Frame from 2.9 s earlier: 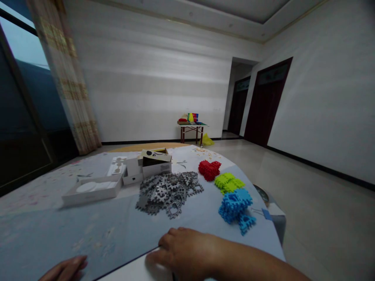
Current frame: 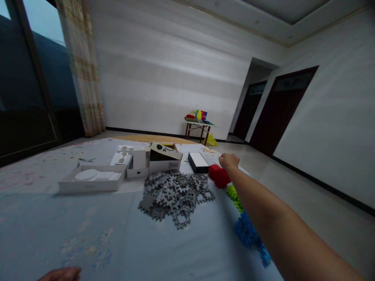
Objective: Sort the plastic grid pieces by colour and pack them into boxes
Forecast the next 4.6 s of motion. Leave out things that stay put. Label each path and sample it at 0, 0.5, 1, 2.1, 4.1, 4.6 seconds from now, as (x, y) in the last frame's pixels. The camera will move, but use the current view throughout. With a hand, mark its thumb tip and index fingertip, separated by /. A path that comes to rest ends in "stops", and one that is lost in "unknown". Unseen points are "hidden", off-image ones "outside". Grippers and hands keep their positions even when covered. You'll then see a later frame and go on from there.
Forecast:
yellow and white cardboard box base: (165, 162) (165, 162) (169, 163) (165, 162) outside (122, 279)
cardboard box lid: (166, 151) (166, 151) (166, 151) (172, 148) (144, 188) (127, 164)
right hand: (220, 157)/(221, 158) (190, 158)/(189, 154) (149, 167)/(146, 160) (167, 163)/(162, 162) (199, 171)/(197, 172) (145, 161)/(146, 168)

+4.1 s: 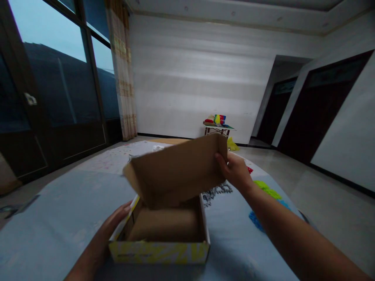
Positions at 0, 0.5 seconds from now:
cardboard box lid: (179, 170) (163, 156)
right hand: (217, 157)/(215, 160) (178, 153)/(178, 159)

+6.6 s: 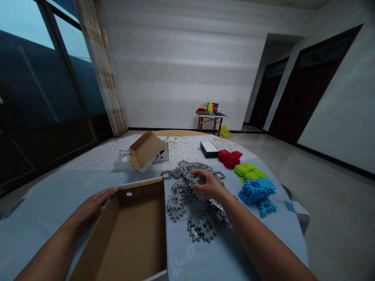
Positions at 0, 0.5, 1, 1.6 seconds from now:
bunch of grey grid pieces: (196, 184) (140, 197) (129, 239) (129, 239)
right hand: (194, 186)/(192, 174) (140, 212)/(136, 182) (170, 218)/(170, 185) (181, 216)/(175, 195)

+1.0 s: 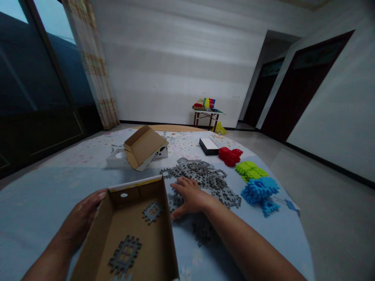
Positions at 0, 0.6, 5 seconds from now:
bunch of grey grid pieces: (178, 201) (184, 202) (144, 213)
right hand: (174, 221)/(171, 185) (185, 218)/(178, 196) (206, 194)/(197, 191)

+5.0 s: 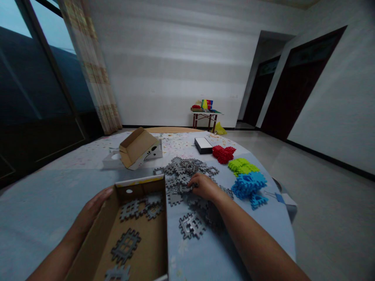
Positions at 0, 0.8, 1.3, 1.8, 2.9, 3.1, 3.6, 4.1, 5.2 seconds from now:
bunch of grey grid pieces: (189, 187) (135, 246) (135, 246) (135, 246) (135, 246) (135, 246) (135, 246) (135, 246) hidden
bunch of grey grid pieces: hidden hidden hidden hidden (196, 201) (196, 201) (196, 200) (196, 201) (135, 233)
right hand: (195, 190)/(186, 187) (155, 195)/(147, 179) (179, 201)/(178, 177) (190, 186)/(183, 178) (204, 207)/(200, 182) (203, 208)/(198, 183) (203, 207)/(194, 186) (203, 198)/(194, 190) (152, 195)/(152, 179)

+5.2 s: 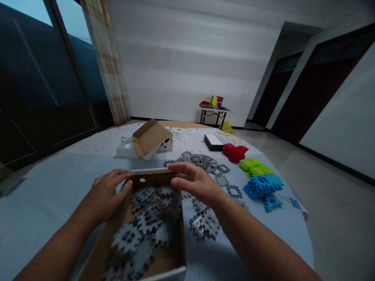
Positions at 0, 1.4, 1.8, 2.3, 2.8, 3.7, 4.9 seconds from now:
yellow and white cardboard box base: (144, 226) (144, 218) (144, 219) (145, 219) (148, 215) (180, 222) (180, 222)
bunch of grey grid pieces: (204, 224) (200, 207) (206, 191) (165, 171) (155, 234) hidden hidden
bunch of grey grid pieces: hidden hidden hidden hidden (238, 228) (230, 216) (150, 206)
left hand: (133, 181)/(136, 176) (134, 181)/(135, 178) (133, 182)/(135, 179) (132, 180)/(135, 178) (136, 177)/(137, 174) (243, 234)/(233, 205) (168, 181)/(167, 158)
right hand: (171, 185)/(169, 169) (200, 216)/(193, 203) (208, 189)/(202, 182) (176, 169)/(172, 153) (226, 172)/(221, 171) (230, 175)/(225, 173) (231, 178)/(224, 175)

